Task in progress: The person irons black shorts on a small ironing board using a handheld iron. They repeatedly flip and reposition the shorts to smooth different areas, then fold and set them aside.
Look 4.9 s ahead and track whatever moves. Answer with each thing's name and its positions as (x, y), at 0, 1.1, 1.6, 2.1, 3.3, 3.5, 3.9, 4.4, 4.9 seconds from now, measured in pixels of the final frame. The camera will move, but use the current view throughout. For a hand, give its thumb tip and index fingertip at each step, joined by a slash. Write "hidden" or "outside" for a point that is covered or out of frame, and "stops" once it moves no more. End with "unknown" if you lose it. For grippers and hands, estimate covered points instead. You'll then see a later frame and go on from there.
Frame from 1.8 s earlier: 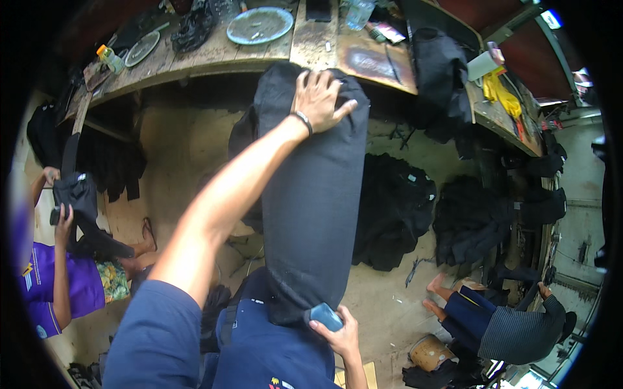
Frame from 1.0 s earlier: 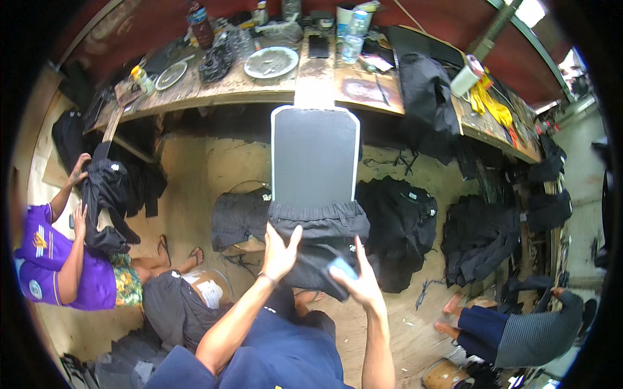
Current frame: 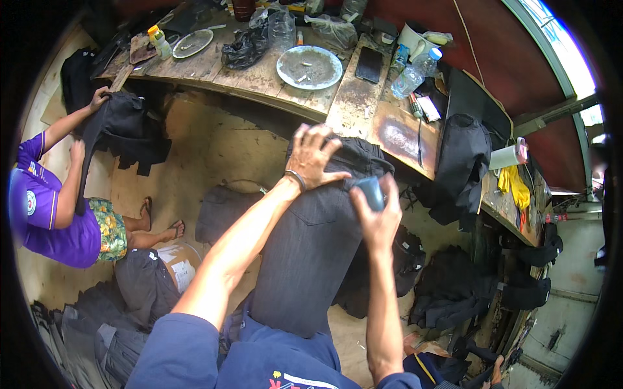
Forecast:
black shorts with white logo: (311, 233) (318, 219) (318, 222) (320, 225) (321, 219) (319, 221) (321, 220) (324, 219) (317, 238)
small blue handheld iron: (368, 194) (285, 262) (298, 257) (303, 301) (324, 266) (343, 224) (354, 175) (298, 280) (312, 189)
left hand: (347, 176)/(335, 143) (360, 183)/(336, 167) (359, 183)/(334, 165) (357, 182)/(331, 166) (353, 166)/(331, 114) (353, 162)/(330, 109) (356, 162)/(337, 107) (362, 163)/(352, 112) (362, 163)/(350, 116)
right hand: (350, 197)/(383, 180) (290, 276)/(286, 243) (299, 284)/(297, 253) (309, 306)/(299, 269) (322, 272)/(329, 244) (330, 252)/(340, 228) (339, 204)/(356, 182) (300, 278)/(302, 244) (299, 212)/(309, 185)

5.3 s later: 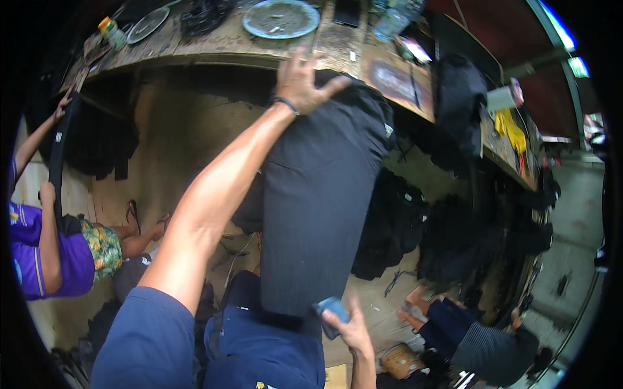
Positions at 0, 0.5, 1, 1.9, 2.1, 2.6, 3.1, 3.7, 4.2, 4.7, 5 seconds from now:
black shorts with white logo: (319, 190) (307, 222) (285, 265) (312, 183) (317, 171) (319, 169) (316, 173) (317, 185) (317, 189) (309, 193) (304, 195)
small blue handheld iron: (332, 315) (313, 338) (319, 342) (371, 172) (288, 217) (284, 197) (292, 223) (286, 273) (289, 305) (312, 214) (330, 189)
left hand: (342, 90)/(315, 52) (264, 195)/(251, 185) (225, 235)/(213, 224) (344, 135)/(357, 94) (359, 144)/(362, 106) (366, 145)/(343, 120) (371, 138)/(343, 116) (368, 135)/(341, 112) (342, 106)/(325, 82) unknown
right hand: (320, 312)/(340, 290) (301, 337)/(334, 311) (303, 343)/(335, 311) (352, 165)/(380, 159) (282, 223)/(306, 199) (278, 202)/(294, 174) (276, 243)/(289, 210) (286, 269)/(297, 236) (282, 319)/(296, 298) (306, 229)/(319, 198) (313, 237)/(328, 207)

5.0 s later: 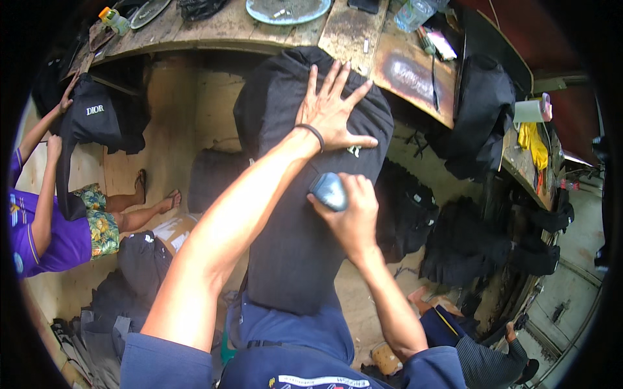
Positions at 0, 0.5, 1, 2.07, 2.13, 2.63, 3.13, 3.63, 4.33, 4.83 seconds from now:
black shorts with white logo: (302, 194) (314, 191) (311, 201) (307, 177) (311, 182) (301, 232) (297, 224) (301, 250) (310, 198) (310, 196)
small blue handheld iron: (329, 192) (310, 259) (306, 306) (317, 202) (313, 223) (300, 346) (329, 327) (287, 308) (358, 166) (350, 163)
left hand: (372, 142)/(371, 82) (373, 140)/(372, 82) (369, 135)/(372, 105) (377, 144)/(353, 118) (378, 140)/(351, 115) (373, 198)/(346, 191) (333, 172)/(308, 175) (245, 237)/(240, 220) (308, 82)/(285, 56) (326, 137)/(313, 130)
right hand: (306, 239)/(323, 211) (298, 242)/(321, 219) (291, 302)/(323, 289) (309, 196)/(337, 170) (299, 228)/(326, 199) (289, 343)/(298, 346) (320, 324)/(352, 306) (270, 312)/(291, 278) (360, 147)/(378, 130) (351, 151)/(370, 131)

